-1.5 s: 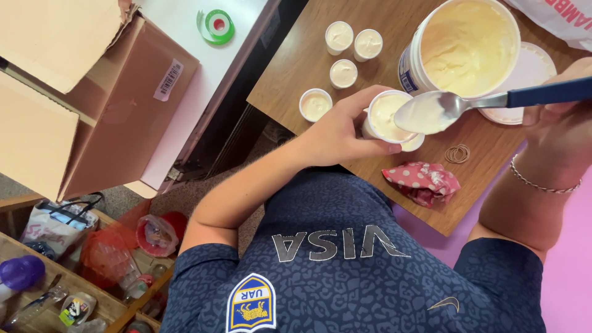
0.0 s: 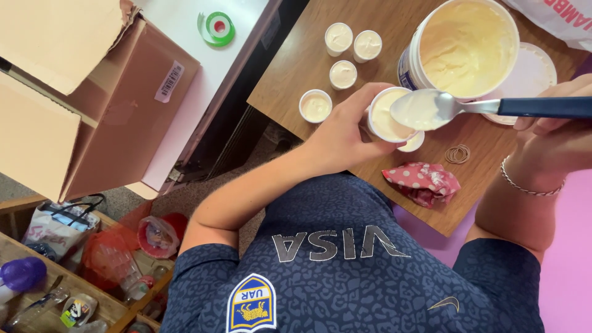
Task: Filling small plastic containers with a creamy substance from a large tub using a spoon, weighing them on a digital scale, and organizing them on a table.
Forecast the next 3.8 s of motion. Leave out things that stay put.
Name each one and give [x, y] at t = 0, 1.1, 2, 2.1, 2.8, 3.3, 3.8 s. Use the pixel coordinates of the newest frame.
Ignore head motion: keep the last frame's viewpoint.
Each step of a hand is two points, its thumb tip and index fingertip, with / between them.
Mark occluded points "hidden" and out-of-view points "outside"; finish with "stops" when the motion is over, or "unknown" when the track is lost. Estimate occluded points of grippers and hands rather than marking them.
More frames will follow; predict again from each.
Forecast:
metal spoon with dark blue handle: [490, 106] [493, 92] [514, 78] [516, 88] [484, 83] [478, 82] [478, 82]
round white tub lid: [529, 79] [529, 79] [529, 79] [529, 79] [529, 79] [529, 79] [516, 100]
small plastic cup of cream: [392, 115] [392, 120] [364, 115] [361, 116] [354, 116] [351, 118] [347, 116]
left hand: [403, 142]/[403, 95] [402, 146]/[395, 97] [378, 142]/[370, 93] [375, 142]/[368, 95] [369, 140]/[362, 99] [366, 142]/[357, 100] [364, 143]/[357, 101]
right hand: outside/[548, 128] outside/[570, 63] [537, 94]/[531, 89] [537, 95]/[530, 91] [506, 90]/[498, 91] [538, 111]/[531, 106] [541, 118]/[537, 117]

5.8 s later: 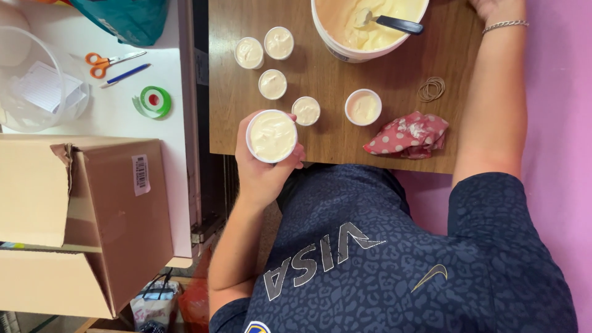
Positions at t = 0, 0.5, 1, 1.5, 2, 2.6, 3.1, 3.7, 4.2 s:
round white tub lid: hidden [458, 1] outside [353, 15] [353, 21] [351, 10] stops
small plastic cup of cream: [272, 136] [266, 139] [283, 140] [232, 155] [223, 162] [212, 174] [214, 174] [254, 183] [258, 201]
small plastic cup of cream: [272, 84] [272, 84] [272, 84] [272, 84] [272, 84] [272, 84] [269, 83] [241, 138] [243, 155]
left hand: [299, 148]/[276, 117] [298, 151]/[269, 122] [309, 156]/[280, 122] [259, 159]/[229, 141] [248, 163]/[219, 149] [237, 168]/[211, 158] [239, 166]/[216, 154] [277, 190]/[268, 162] [284, 205]/[268, 180]

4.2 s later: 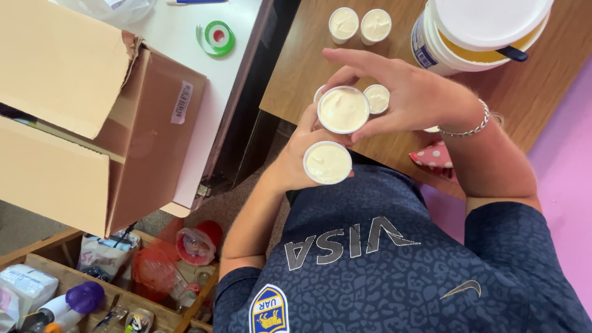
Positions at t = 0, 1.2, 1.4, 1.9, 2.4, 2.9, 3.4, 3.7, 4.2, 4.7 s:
small plastic cup of cream: [327, 163] [315, 181] [313, 181] [312, 202] [290, 213] [187, 294] outside outside outside outside
small plastic cup of cream: [343, 110] [315, 120] [307, 122] [298, 145] [260, 164] [142, 268] outside outside outside outside
small plastic cup of cream: [376, 99] [376, 99] [376, 99] [376, 95] [379, 110] [203, 211] outside outside outside outside
left hand: [352, 176]/[348, 146] [349, 189]/[337, 153] [348, 183]/[331, 151] [346, 197]/[326, 172] [325, 203]/[293, 182] [210, 276]/[169, 275] outside outside outside outside
right hand: [353, 141]/[326, 53] [396, 111]/[426, 84] [371, 126]/[416, 92] [363, 106]/[417, 70] [357, 119]/[431, 77] [222, 220]/[192, 166] outside outside outside outside

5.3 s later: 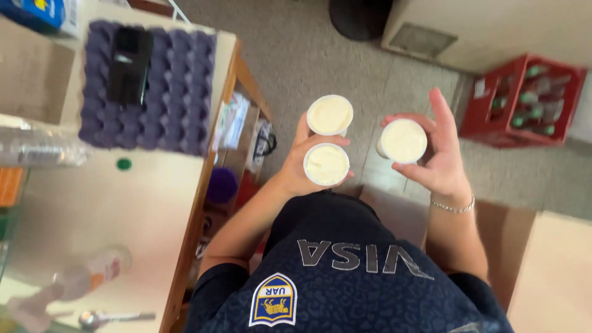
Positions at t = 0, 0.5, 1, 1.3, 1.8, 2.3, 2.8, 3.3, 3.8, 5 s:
small plastic cup of cream: [327, 165] outside outside outside outside outside outside outside outside outside
small plastic cup of cream: [330, 115] outside outside outside outside outside outside outside outside outside
small plastic cup of cream: [403, 142] outside outside outside outside outside outside outside outside outside
left hand: [351, 176]/[343, 142] outside outside outside outside outside outside outside outside outside
right hand: [392, 169]/[439, 89] outside outside outside outside outside outside outside outside outside

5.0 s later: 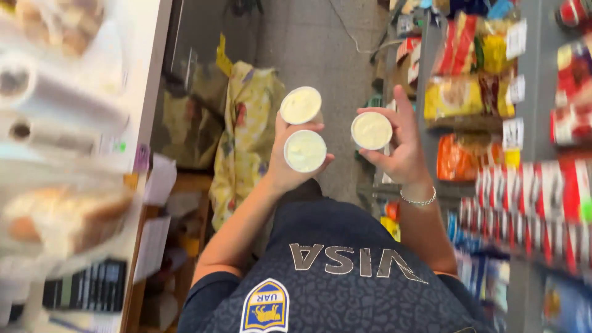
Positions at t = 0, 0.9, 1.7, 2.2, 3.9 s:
small plastic cup of cream: [304, 151] outside outside outside outside
small plastic cup of cream: [301, 105] outside outside outside outside
small plastic cup of cream: [371, 130] outside outside outside hidden
left hand: [332, 153]/[318, 125] outside outside outside outside
right hand: [359, 151]/[404, 83] outside unknown

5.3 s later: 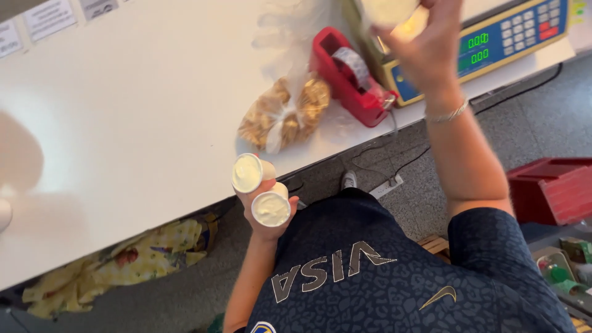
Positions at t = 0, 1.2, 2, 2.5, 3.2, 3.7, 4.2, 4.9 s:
small plastic cup of cream: [271, 209] [226, 241] [327, 196] [329, 179] [322, 184] [328, 187] [327, 189] [313, 192]
small plastic cup of cream: [248, 173] [204, 201] [389, 90] hidden hidden hidden hidden hidden
left hand: [296, 198]/[273, 184] [253, 231]/[225, 213] [351, 200]/[344, 169] [355, 181]/[339, 152] [347, 192]/[337, 159] [351, 199]/[345, 164] [351, 199]/[343, 166] [340, 196]/[325, 166]

